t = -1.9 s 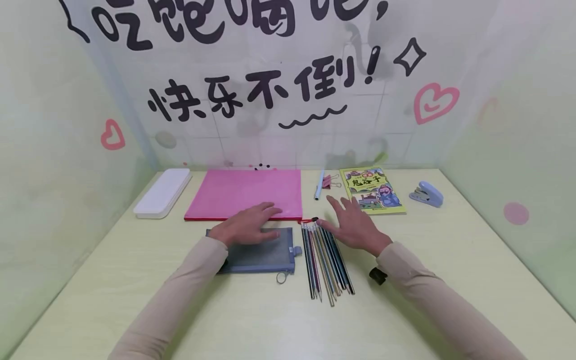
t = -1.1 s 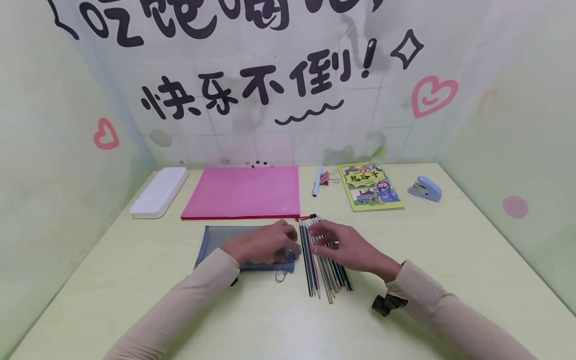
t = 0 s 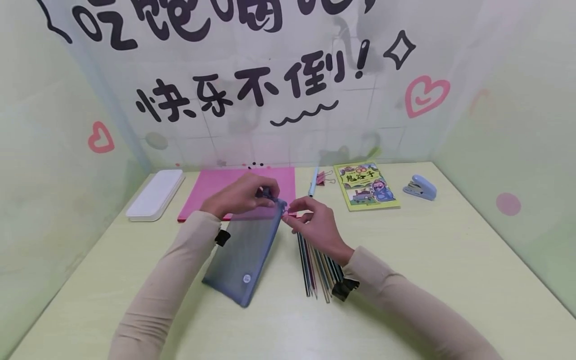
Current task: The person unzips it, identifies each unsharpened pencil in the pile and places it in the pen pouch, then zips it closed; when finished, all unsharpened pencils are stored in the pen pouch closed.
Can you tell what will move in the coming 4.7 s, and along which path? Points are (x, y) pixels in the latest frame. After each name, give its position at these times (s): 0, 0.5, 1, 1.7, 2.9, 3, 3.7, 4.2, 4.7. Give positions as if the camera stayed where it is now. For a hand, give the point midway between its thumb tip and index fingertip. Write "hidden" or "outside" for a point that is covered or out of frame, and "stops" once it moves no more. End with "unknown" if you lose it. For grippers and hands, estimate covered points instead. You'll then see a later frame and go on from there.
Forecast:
blue mesh pen pouch: (245, 250) (252, 252) (255, 249) (262, 241) (263, 235) (264, 236) (266, 240) stops
left hand: (275, 206) (277, 202) (277, 196) (272, 185) (266, 177) stops
right hand: (287, 213) (283, 211) (283, 212) (284, 225) (289, 239) (288, 230) (282, 221) stops

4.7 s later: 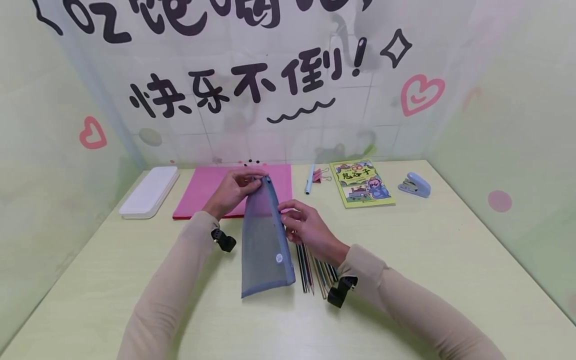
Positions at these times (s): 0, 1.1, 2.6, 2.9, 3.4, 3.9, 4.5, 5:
blue mesh pen pouch: (265, 238) (271, 250) (251, 260) (251, 258) (253, 260) (256, 257) stops
dark striped unsharpened pencil: (301, 258) (301, 258) (296, 261) (298, 263) (285, 228) (276, 222) (270, 236) hidden
left hand: (266, 178) (246, 216) (264, 218) (263, 217) (266, 217) (266, 212) stops
right hand: (280, 214) (299, 228) (291, 251) (290, 250) (281, 215) (273, 214) (266, 230) (273, 229)

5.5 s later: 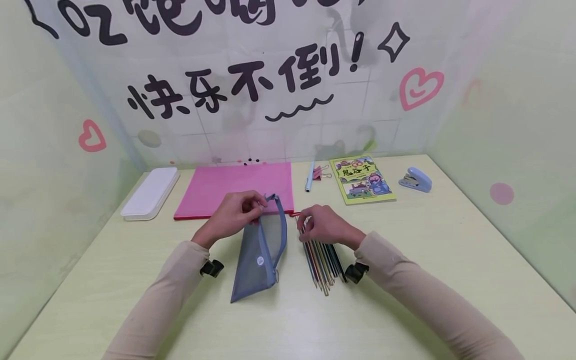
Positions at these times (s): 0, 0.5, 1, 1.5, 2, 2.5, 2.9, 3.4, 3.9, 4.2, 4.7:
tan unsharpened pencil: (318, 259) (318, 259) (318, 259) (317, 261) (302, 241) (279, 216) (276, 221) hidden hidden hidden hidden
right hand: (301, 238) (309, 244) (309, 247) (305, 245) (291, 224) (280, 200) (273, 212) (268, 222) (311, 234) (322, 246) (318, 248)

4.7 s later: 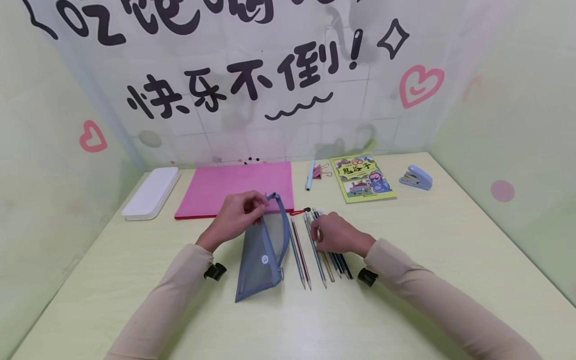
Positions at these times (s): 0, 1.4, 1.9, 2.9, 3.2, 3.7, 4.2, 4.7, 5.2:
yellow unsharpened pencil: (324, 254) (282, 215) (276, 225) hidden hidden hidden hidden hidden hidden
dark unsharpened pencil: (335, 257) (335, 257) (335, 257) (335, 257) (335, 257) (331, 250) (328, 247) (296, 222) (281, 225)
right hand: (318, 246) (281, 208) (276, 227) (330, 242) (331, 246) (326, 244) (322, 241) (294, 218) (280, 226)

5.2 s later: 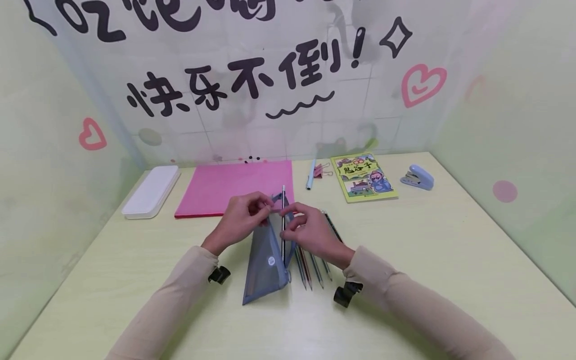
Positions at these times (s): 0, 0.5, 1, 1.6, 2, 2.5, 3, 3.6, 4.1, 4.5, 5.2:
black unsharpened pencil: (336, 234) (336, 234) (336, 234) (348, 249) (351, 251) (321, 228) (291, 222) (284, 220) (279, 231) hidden hidden
right hand: (281, 226) (278, 238) (309, 224) (343, 240) (340, 239) (314, 222) (291, 210) (283, 216) (278, 234) (291, 250) (288, 271)

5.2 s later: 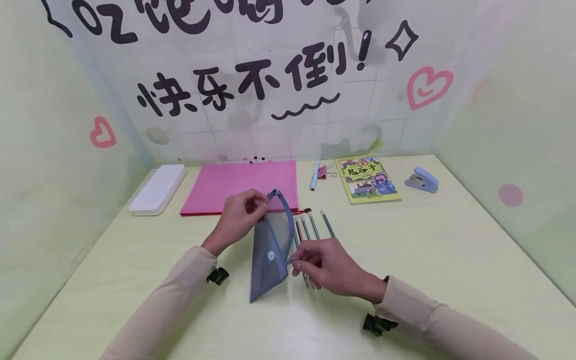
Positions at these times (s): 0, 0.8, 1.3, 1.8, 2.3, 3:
blue mesh pen pouch: (271, 248) (274, 242) (270, 238) (274, 242) (274, 242) (257, 238)
left hand: (269, 206) (283, 283) (274, 278) (265, 287) (250, 289) (216, 258)
right hand: (292, 269) (279, 256) (283, 246) (287, 216) (309, 188) (305, 206)

